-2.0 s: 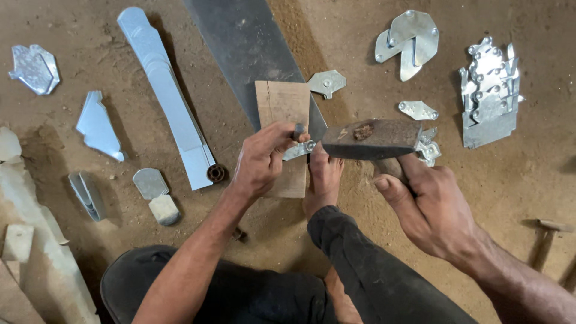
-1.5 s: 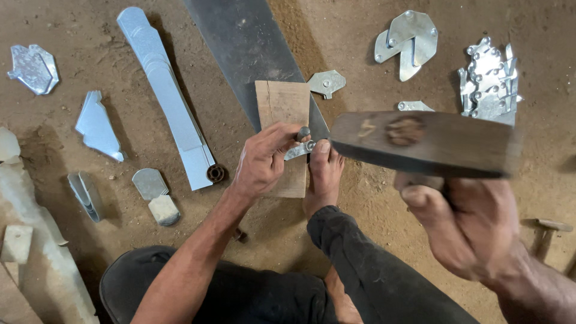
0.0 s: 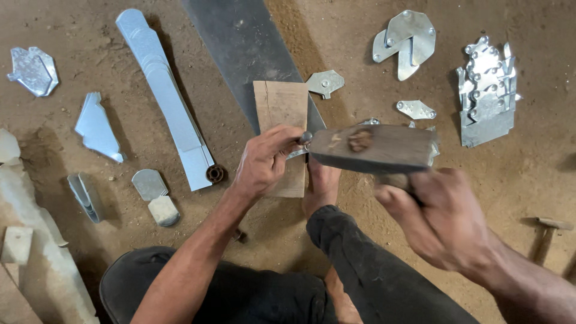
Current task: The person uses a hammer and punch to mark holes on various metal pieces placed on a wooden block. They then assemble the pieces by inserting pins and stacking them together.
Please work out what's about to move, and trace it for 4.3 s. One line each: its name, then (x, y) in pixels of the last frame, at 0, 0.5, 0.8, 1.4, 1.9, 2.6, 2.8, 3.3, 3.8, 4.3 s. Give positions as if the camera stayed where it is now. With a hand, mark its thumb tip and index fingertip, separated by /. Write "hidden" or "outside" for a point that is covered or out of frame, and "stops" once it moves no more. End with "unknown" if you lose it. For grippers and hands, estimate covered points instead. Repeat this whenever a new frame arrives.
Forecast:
large wooden-handled hammer: (373, 151) (384, 171) (368, 201) (369, 209) (371, 217) (368, 205) (377, 206) (386, 137) (432, 159) (386, 132)
steel punch: (305, 139) (286, 114) (341, 111) (216, 126) (236, 139) (285, 114) (305, 129) (315, 136) (317, 139) (305, 133)
diamond-shaped two-hole metal plate: (293, 152) (293, 152) (287, 153) (274, 153) (287, 147) (297, 150) stops
left hand: (288, 146)/(306, 134) (288, 126)/(295, 120) (313, 138)/(318, 120) (249, 135)/(230, 144) (267, 144)/(248, 154) (285, 129)/(296, 118) (298, 136)/(308, 128) (293, 142)/(310, 130) (293, 148)/(314, 134) (293, 140)/(306, 128)
right hand: (380, 189)/(385, 195) (386, 190)/(387, 199) (378, 203)/(381, 193) (302, 155)/(309, 139) (310, 142)/(310, 134) (371, 225)/(379, 208) (386, 222)/(395, 214) (397, 174)/(385, 163) (382, 167)/(385, 172) (398, 174)/(398, 176)

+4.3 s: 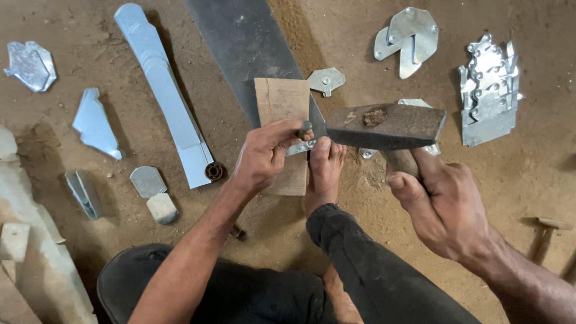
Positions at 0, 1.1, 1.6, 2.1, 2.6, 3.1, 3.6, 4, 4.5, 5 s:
large wooden-handled hammer: (387, 131) (375, 138) (376, 147) (361, 146) (366, 226) stops
steel punch: (305, 131) (307, 139) (301, 123) (303, 139) (250, 111) (281, 129) (269, 124) (257, 126) (227, 114) (264, 85)
flat wooden block: (283, 133) (283, 133) (283, 133) (283, 133) (283, 133) (283, 129) (284, 110) (290, 107) (289, 94) (299, 105)
diamond-shaped two-hole metal plate: (297, 148) (297, 148) (297, 148) (297, 148) (286, 144) (393, 99) (423, 107) stops
triangular three-hole metal plate: (367, 148) (367, 148) (367, 148) (367, 148) (367, 148) (367, 148) (377, 137) (389, 130) (278, 136) (282, 128)
left hand: (293, 138)/(306, 125) (283, 148)/(310, 135) (293, 136)/(306, 126) (289, 141)/(307, 129) (269, 144)/(245, 133) (317, 166)/(280, 135) (286, 165)/(260, 107) (291, 153)/(262, 109) (264, 143)/(232, 130) (284, 124)/(259, 109)
right hand: (399, 173)/(398, 175) (393, 183)/(402, 194) (388, 182)/(390, 177) (384, 190)/(383, 196) (367, 181)/(371, 170) (405, 114)/(407, 110) (371, 142)/(379, 117) (375, 137)/(378, 127) (264, 125)/(251, 111) (302, 150)/(307, 143)

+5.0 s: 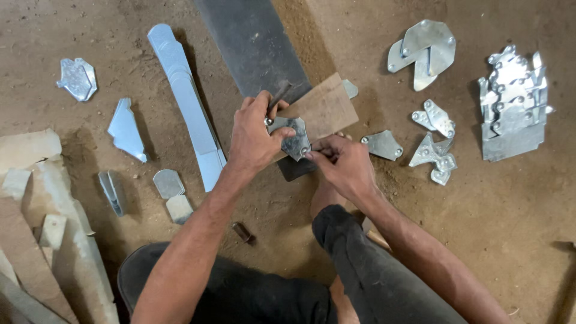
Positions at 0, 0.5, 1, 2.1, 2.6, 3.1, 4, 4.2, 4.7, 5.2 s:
large wooden-handled hammer: (373, 234) (371, 229) (398, 190) (409, 128) (479, 109) (452, 119) (443, 125) (419, 115) (378, 198) (376, 214)
steel punch: (278, 96) (290, 97) (317, 118) (321, 120) (322, 123) (327, 127) (328, 136) (330, 136) (257, 100) (281, 79)
flat wooden block: (311, 115) (308, 120) (308, 120) (308, 120) (308, 120) (308, 120) (308, 120) (308, 120) (308, 120) (320, 127)
left hand: (296, 133)/(273, 119) (291, 117)/(299, 97) (299, 126)/(317, 112) (295, 128)/(316, 112) (295, 135)/(319, 118) (296, 136)/(321, 120) (302, 142)/(324, 129) (300, 145)/(322, 131) (286, 116)/(259, 102) (306, 115)/(276, 104)
right hand: (314, 159)/(319, 152) (330, 178)/(332, 173) (314, 150)/(319, 143) (395, 158)/(395, 172) (432, 144)/(417, 156) (401, 155)/(397, 165) (401, 162)/(402, 178) (408, 156)/(408, 181) (390, 208)/(400, 199) (329, 116)/(341, 90)

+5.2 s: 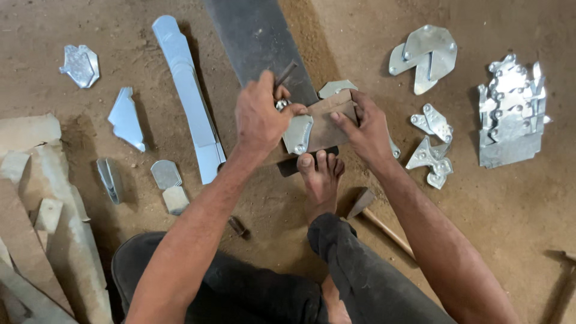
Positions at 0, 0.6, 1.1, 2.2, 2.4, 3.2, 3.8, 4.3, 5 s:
large wooden-handled hammer: (371, 214) (365, 204) (366, 206) (388, 96) (387, 92) (352, 95) (425, 99) (398, 116) (380, 127)
steel punch: (284, 76) (293, 112) (297, 106) (316, 113) (316, 114) (317, 120) (322, 123) (324, 125) (286, 103)
flat wooden block: (320, 126) (314, 139) stops
triangular three-hole metal plate: (296, 131) (291, 147) stops
left hand: (307, 114)/(278, 101) (305, 126)/(295, 112) (301, 118)/(310, 110) (302, 122)/(311, 111) (299, 123)/(311, 111) (304, 125)/(315, 117) (305, 127)/(317, 117) (302, 132)/(319, 117) (294, 116)/(300, 105)
right hand: (329, 115)/(342, 90) (369, 209)/(380, 191) (372, 224)/(383, 217) (378, 126)/(376, 124) (379, 121)/(375, 118) (390, 137)/(393, 149) (397, 136)/(394, 150) (379, 150)/(405, 169) (385, 162)/(393, 180)

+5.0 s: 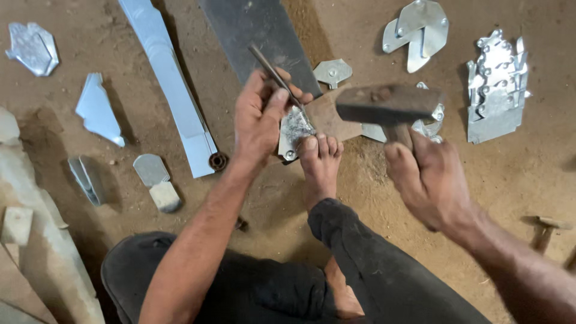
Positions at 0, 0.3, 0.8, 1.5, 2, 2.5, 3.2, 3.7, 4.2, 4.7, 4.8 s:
large wooden-handled hammer: (391, 108) (402, 113) (420, 95) (397, 165) (419, 161) (380, 156) (448, 80) (346, 97) (366, 204) stops
steel punch: (280, 85) (304, 110) (309, 106) (260, 96) (305, 90) (281, 96) (301, 107) (302, 112) (277, 101) (283, 130) (280, 137)
triangular three-hole metal plate: (294, 132) (294, 132) (294, 132) (297, 129) (306, 127) (306, 127) (306, 127) (306, 127) (304, 125) (435, 94) (431, 100)
left hand: (288, 99)/(295, 87) (291, 108)/(302, 101) (293, 111)/(306, 100) (282, 110)/(261, 96) (295, 99)/(309, 98) (285, 104)/(293, 95) (290, 115)/(302, 104) (290, 118)/(305, 110) (292, 125)/(273, 101) (300, 170)/(278, 115) (294, 171)/(271, 119)
right hand: (388, 144)/(395, 162) (406, 156)/(393, 174) (390, 138)/(393, 162) (397, 198)/(394, 223) (410, 195)/(396, 212) (379, 192)/(386, 211) (390, 120)/(368, 151) (374, 148)/(382, 165) (370, 172)/(376, 155) (430, 95)/(439, 86) (431, 95)/(440, 90)

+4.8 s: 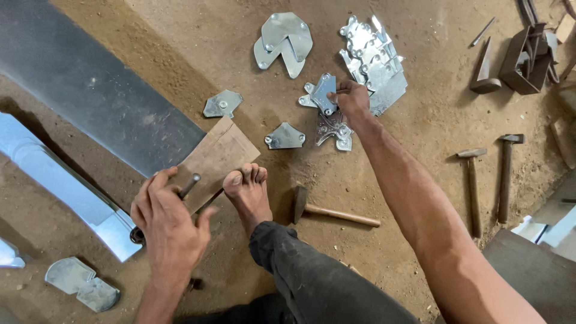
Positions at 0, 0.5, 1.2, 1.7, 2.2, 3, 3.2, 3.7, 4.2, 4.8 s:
large wooden-handled hammer: (317, 209) (317, 209) (317, 209) (307, 200) (315, 181) (250, 133) (243, 135) (282, 117) (303, 128) (269, 124)
steel punch: (189, 186) (152, 159) (151, 132) (170, 135) (193, 145) (217, 149) (218, 148) (222, 148) (226, 152) (229, 156)
flat wooden block: (212, 165) (186, 144) (180, 140) (187, 161) stops
triangular three-hole metal plate: (285, 137) (280, 137) (177, 167) (194, 174) (199, 183) stops
left hand: (220, 211)/(170, 175) (200, 187)/(146, 150) (201, 168)/(157, 151) (210, 165)/(166, 151) (197, 154)/(204, 144) (196, 165)/(210, 142) (197, 169)/(214, 143) (202, 166)/(214, 146) (201, 174)/(219, 149) (207, 173)/(223, 152)
right hand: (326, 88)/(332, 81) (290, 140)/(288, 124) (220, 144)/(227, 136) (315, 208)/(320, 195) (323, 194)/(328, 187) (277, 159)/(290, 167) (272, 158)/(290, 166) (288, 153)/(303, 165) (273, 157)/(277, 150) (286, 154)/(303, 168)

